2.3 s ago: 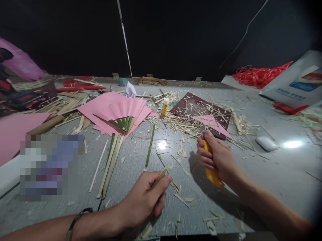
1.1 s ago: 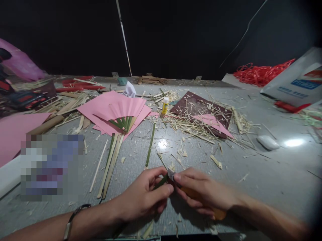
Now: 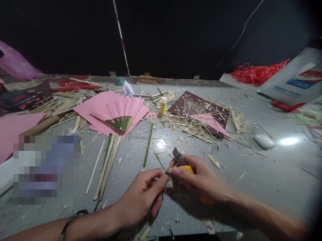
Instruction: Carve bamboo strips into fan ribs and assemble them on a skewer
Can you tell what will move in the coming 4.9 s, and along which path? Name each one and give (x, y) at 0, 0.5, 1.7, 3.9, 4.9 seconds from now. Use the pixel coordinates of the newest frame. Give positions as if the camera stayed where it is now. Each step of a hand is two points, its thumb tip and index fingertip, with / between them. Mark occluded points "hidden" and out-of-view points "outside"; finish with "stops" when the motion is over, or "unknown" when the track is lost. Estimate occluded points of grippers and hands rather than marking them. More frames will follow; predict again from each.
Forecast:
yellow utility knife: (190, 173) (196, 169) (202, 164) (195, 168) (198, 165)
green bamboo strip: (155, 187) (163, 178) (169, 174) hidden (101, 168)
green bamboo strip: (148, 145) (148, 145) (148, 145) (148, 145) (166, 172)
left hand: (170, 174)/(166, 192) (165, 171)/(169, 186) (165, 180)/(168, 195) (119, 156)/(110, 171) (159, 181)/(158, 180)
right hand: (171, 167)/(173, 170) (179, 155)/(177, 160) (187, 140)/(188, 145) (176, 160)/(176, 163) (178, 154)/(178, 159)

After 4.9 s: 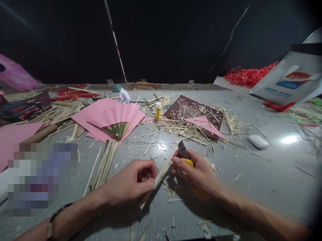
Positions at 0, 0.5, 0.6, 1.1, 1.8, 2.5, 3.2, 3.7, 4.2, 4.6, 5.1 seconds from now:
yellow utility knife: (191, 168) (187, 175) (185, 176) (183, 193) (181, 191) (182, 191) (182, 183) (223, 146) (183, 186) (199, 165) (184, 187)
green bamboo strip: (160, 177) (159, 179) (160, 177) (157, 177) (157, 178) (159, 174) (157, 173) (155, 172) (156, 175) (156, 174) (156, 178)
left hand: (154, 186)/(153, 185) (168, 178)/(170, 184) (167, 176)/(166, 183) (167, 182)/(163, 189) (173, 178)/(169, 196) (161, 175)/(158, 186) (166, 168)/(160, 185) (161, 172)/(159, 191) (159, 174)/(154, 191) (162, 175)/(152, 190) (161, 176)/(152, 194)
right hand: (171, 158)/(173, 163) (165, 163)/(170, 175) (166, 163)/(169, 176) (164, 175)/(168, 195) (164, 173)/(171, 195) (163, 173)/(172, 195) (165, 166)/(175, 187) (187, 135)/(191, 155) (162, 168)/(176, 189) (182, 139)/(192, 153) (163, 168)/(175, 190)

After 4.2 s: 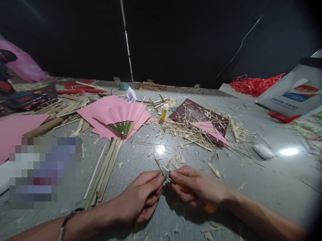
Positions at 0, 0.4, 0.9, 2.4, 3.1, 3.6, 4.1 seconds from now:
yellow utility knife: (190, 191) (207, 171) (192, 192) (200, 169) (200, 166) (209, 158) (201, 174)
green bamboo strip: (162, 177) (163, 176) (162, 181) (153, 186) (155, 165) (175, 164) (173, 161)
left hand: (165, 176)/(159, 194) (168, 177)/(157, 193) (167, 178)/(157, 197) (161, 176)/(162, 200) (153, 165)/(161, 165) (162, 178)/(165, 182) (164, 174)/(164, 181)
right hand: (170, 171)/(182, 193) (191, 143)/(200, 158) (170, 171)/(181, 194) (187, 150)/(191, 167) (184, 156)/(188, 161) (196, 144)/(198, 148) (188, 153)/(189, 172)

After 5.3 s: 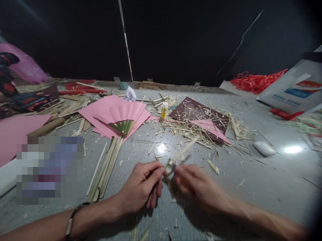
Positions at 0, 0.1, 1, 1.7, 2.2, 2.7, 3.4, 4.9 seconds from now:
yellow utility knife: (190, 189) (190, 186) (192, 167) (186, 192) (187, 197) (220, 146) (202, 159) (189, 201)
green bamboo strip: (176, 158) (171, 171) (165, 171) (174, 159) (176, 161) (184, 170) (174, 168) (176, 166)
left hand: (165, 173)/(165, 185) (163, 176)/(163, 189) (163, 177)/(167, 186) (166, 180)/(167, 193) (169, 185)/(167, 205) (165, 188)/(167, 205) (166, 185)/(168, 194) (169, 185)/(161, 200)

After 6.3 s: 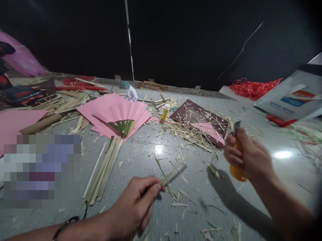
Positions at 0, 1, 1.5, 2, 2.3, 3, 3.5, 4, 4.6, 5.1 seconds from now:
yellow utility knife: (237, 153) (187, 201) (184, 200) (204, 172) (212, 162) (198, 179) (187, 207) (237, 150) (205, 164) (204, 168)
green bamboo strip: (165, 179) (177, 167) (181, 164) (177, 167) (173, 161) (169, 179) (177, 178) (177, 182) (169, 180) (161, 176)
left hand: (162, 184)/(165, 196) (166, 182)/(164, 194) (163, 181)/(163, 196) (160, 179)/(161, 194) (160, 176)/(162, 190) (166, 184)/(168, 198) (166, 190)/(161, 208) (163, 193)/(161, 213) (165, 188)/(166, 201) (161, 178)/(162, 192)
right hand: (233, 125)/(225, 144) (169, 178)/(178, 205) (170, 177)/(178, 204) unknown

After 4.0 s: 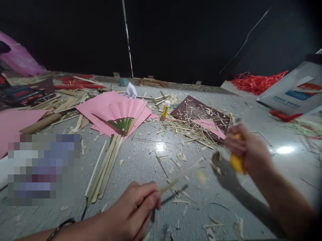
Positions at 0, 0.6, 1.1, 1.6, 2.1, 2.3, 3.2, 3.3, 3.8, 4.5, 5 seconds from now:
yellow utility knife: (237, 147) (205, 162) (204, 166) (188, 205) (192, 197) (238, 138) (190, 198) (191, 200) (193, 192) (191, 174) (189, 208)
green bamboo strip: (176, 180) (168, 178) (160, 175) (165, 179) (162, 176) (162, 184) (163, 180) (163, 181) (162, 179) (166, 184) (163, 190)
left hand: (162, 191)/(160, 211) (164, 186)/(165, 200) (160, 176)/(161, 190) (165, 186)/(156, 198) (162, 181)/(156, 197) (162, 186)/(157, 204) (167, 182)/(162, 196) (167, 185)/(160, 200) (163, 182)/(155, 199) (167, 186)/(166, 203) (166, 190)/(159, 204)
right hand: (227, 126)/(227, 150) (189, 147)/(195, 160) (197, 141)/(190, 156) (165, 183)/(173, 210) (177, 160)/(184, 181) (227, 118)/(227, 135) (173, 175)/(182, 203) (170, 179)/(179, 206) (180, 159)/(188, 182) (175, 167)/(186, 180) (168, 184)/(180, 215)

